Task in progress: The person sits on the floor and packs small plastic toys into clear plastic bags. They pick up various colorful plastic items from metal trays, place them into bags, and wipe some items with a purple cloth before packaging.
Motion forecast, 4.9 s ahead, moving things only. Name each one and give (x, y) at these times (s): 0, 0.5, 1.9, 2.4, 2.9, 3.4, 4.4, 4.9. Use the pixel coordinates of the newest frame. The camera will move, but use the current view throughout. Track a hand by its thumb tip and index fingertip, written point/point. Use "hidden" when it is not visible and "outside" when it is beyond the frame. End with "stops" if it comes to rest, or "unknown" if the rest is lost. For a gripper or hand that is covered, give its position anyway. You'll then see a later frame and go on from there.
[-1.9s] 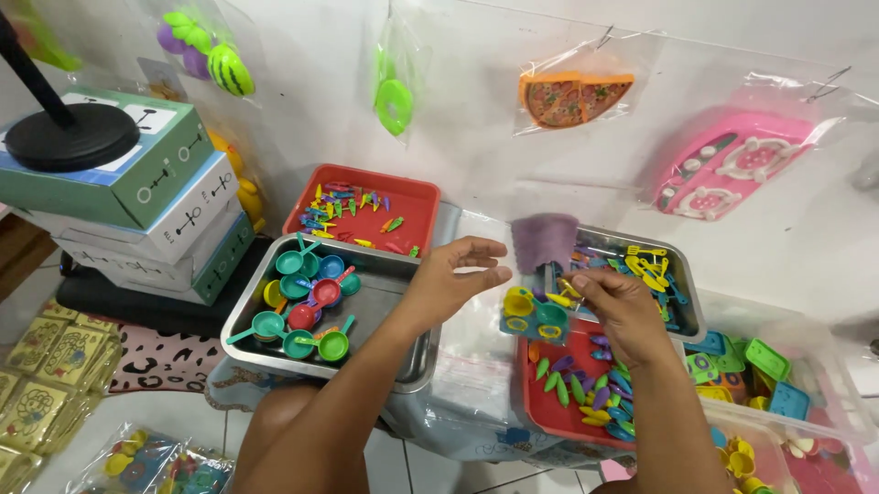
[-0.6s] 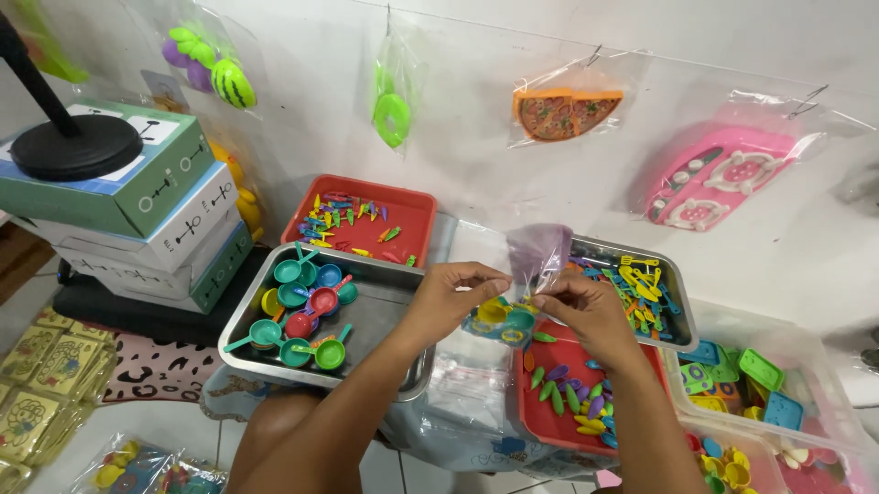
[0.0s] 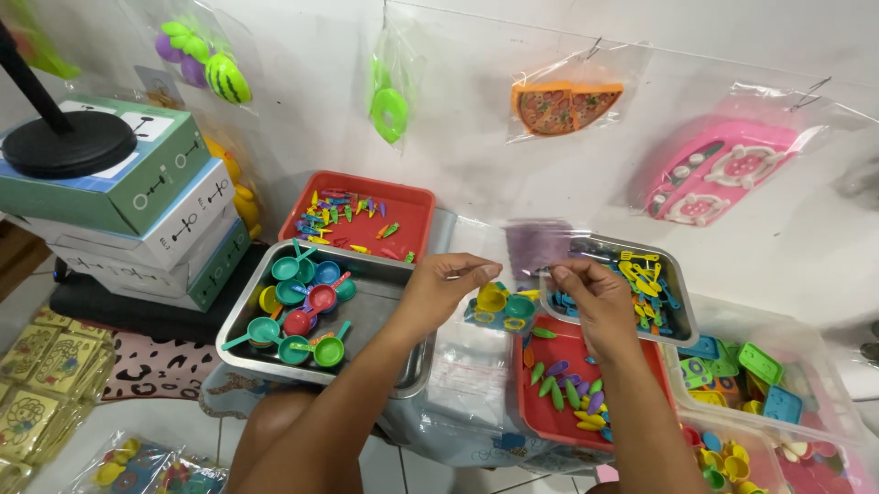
clear bag with blue toy stove and pans: (503, 301) (489, 294) (530, 305) (522, 282) (523, 270) (521, 276) (536, 345) (532, 340)
left hand: (497, 268)/(501, 260) (475, 267)/(469, 231) (516, 337)/(527, 298) (526, 317)/(528, 280) (518, 308)/(515, 285) (518, 320)/(518, 291) (514, 371)/(506, 359) (505, 362)/(499, 352)
right hand: (558, 271)/(556, 264) (533, 278)/(533, 263) (571, 264)/(569, 260) (523, 293)/(532, 255) (519, 292)/(540, 302) (526, 291)/(536, 284) (558, 281)/(562, 278) (562, 287)/(563, 284)

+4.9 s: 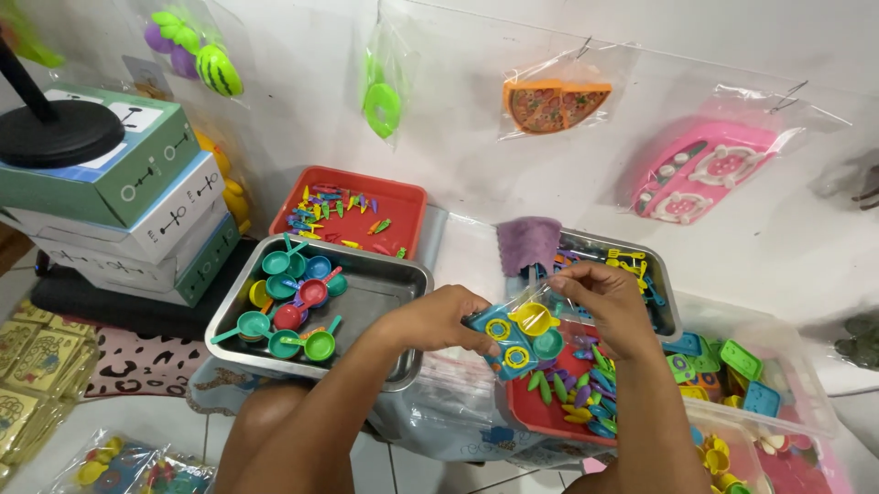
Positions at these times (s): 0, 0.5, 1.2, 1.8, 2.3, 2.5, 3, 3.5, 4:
clear bag with blue toy stove and pans: (522, 333) (515, 334) (524, 332) (533, 316) (504, 282) (488, 285) (478, 269) (479, 273) (500, 255)
left hand: (495, 355)/(489, 346) (485, 355)/(479, 345) (507, 359)/(504, 344) (534, 344)/(536, 323) (503, 283)/(503, 263) (482, 258)/(506, 262) (481, 263)/(516, 252) (466, 249)/(486, 249) (503, 285)/(494, 259)
right hand: (552, 282)/(553, 279) (543, 288)/(540, 281) (553, 275)/(551, 279) (589, 260)/(599, 221) (522, 304)/(535, 242) (504, 297)/(531, 239) (483, 295)/(480, 243) (501, 282)/(553, 225) (530, 280)/(533, 256)

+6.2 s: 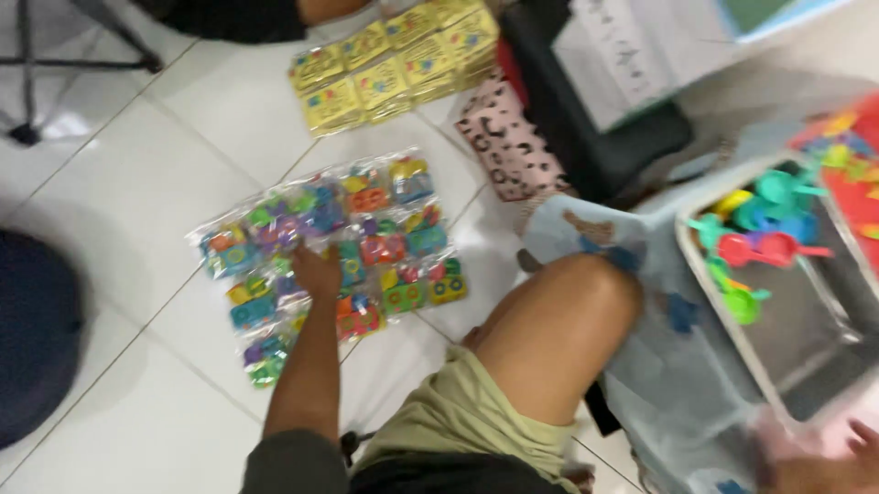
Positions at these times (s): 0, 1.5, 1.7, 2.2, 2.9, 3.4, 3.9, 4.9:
left hand: (335, 243)/(301, 239) (746, 418)/(757, 394) unknown
right hand: (764, 394)/(871, 433) outside outside outside outside outside outside outside

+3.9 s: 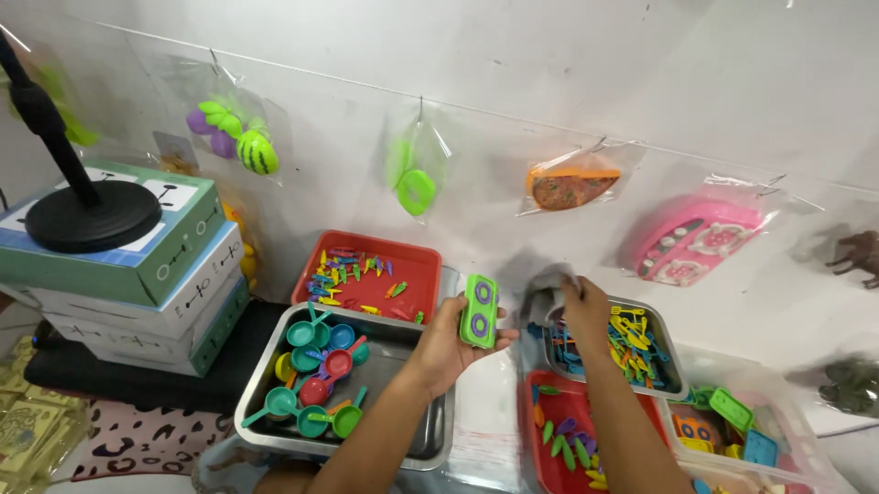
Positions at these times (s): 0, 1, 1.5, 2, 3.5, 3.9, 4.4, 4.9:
green toy stove with purple burners: (479, 312) (486, 316) (479, 307) (505, 322) hidden (492, 332) (484, 327) (476, 322)
purple cloth: (545, 294) (535, 341) (529, 344) (526, 349) (536, 354) (500, 375) (524, 358) (482, 380)
left hand: (467, 295)/(487, 291) (500, 322)/(527, 329) (494, 302)/(502, 285) (505, 319)/(520, 299) (520, 338)/(560, 361) (465, 316)/(499, 289) (496, 317)/(546, 314) (447, 295)/(490, 274)
right hand: (567, 281)/(560, 289) (563, 298)/(535, 280) (505, 390)/(507, 324) (535, 363)/(519, 327) (543, 378)/(537, 329) (522, 408)/(510, 357) (510, 398)/(517, 333) (494, 409)/(487, 362)

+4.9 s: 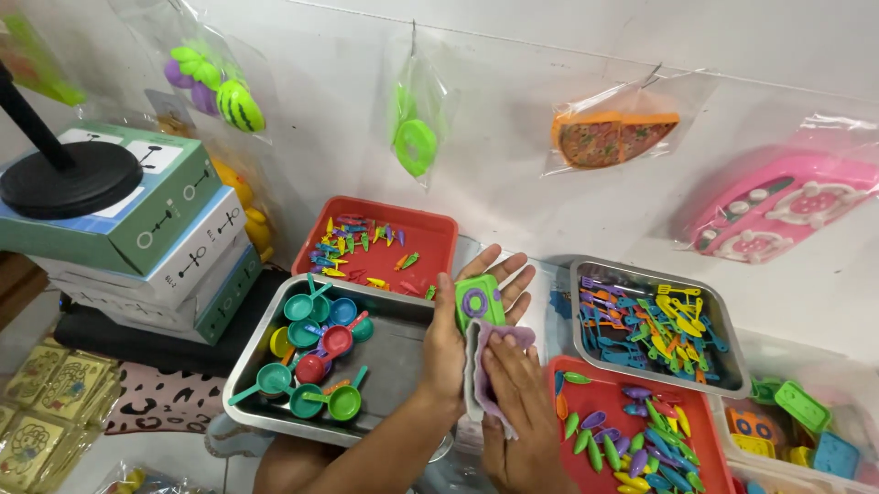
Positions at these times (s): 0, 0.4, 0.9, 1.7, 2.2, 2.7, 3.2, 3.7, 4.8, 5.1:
green toy stove with purple burners: (478, 305) (479, 312) (480, 321) (516, 336) (540, 347) (517, 340) (498, 324) (492, 338) (502, 308) (505, 301)
purple cloth: (494, 365) (543, 346) (504, 349) (520, 326) (572, 344) (533, 333) (517, 333) (513, 357) (546, 335) (532, 330)
left hand: (441, 274)/(497, 248) (511, 319)/(560, 292) (455, 269)/(504, 267) (527, 363)/(506, 254) (500, 325)/(491, 297) (554, 350)/(550, 301) (472, 301)/(512, 271) (471, 302)/(498, 282) (491, 290)/(502, 269) (504, 295)/(523, 299)
right hand: (491, 410)/(487, 354) (516, 398)/(518, 327) (507, 371)/(500, 336) (524, 355)/(526, 310) (577, 344)/(583, 330) (515, 358)/(525, 308) (505, 359)/(520, 320) (497, 358)/(508, 336) (567, 350)/(552, 315) (532, 344)/(523, 314)

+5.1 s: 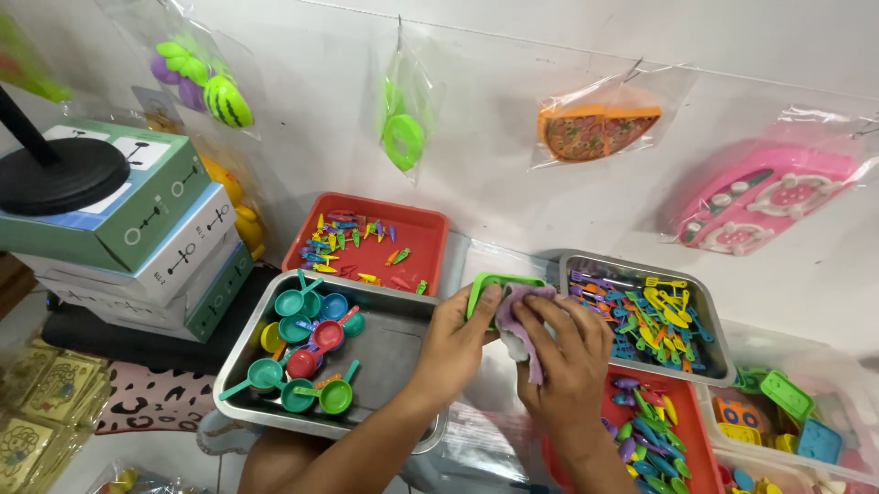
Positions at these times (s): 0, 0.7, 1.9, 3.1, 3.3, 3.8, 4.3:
green toy stove with purple burners: (497, 295) (512, 307) (498, 319) (505, 295) (523, 298) (502, 292) (488, 289)
purple cloth: (525, 322) (572, 338) (542, 291) (529, 315) (514, 337) (590, 330) (594, 319)
left hand: (496, 288)/(515, 292) (518, 305)/(517, 305) (489, 285)/(521, 275) (482, 280)/(514, 270) (481, 282)/(520, 286) (461, 272)/(494, 261) (451, 267)/(481, 259)
right hand: (525, 337)/(516, 307) (602, 307)/(579, 287) (515, 331)/(515, 313) (537, 337)/(560, 307) (512, 359)/(506, 325) (622, 332)/(657, 312) (643, 298)/(652, 291)

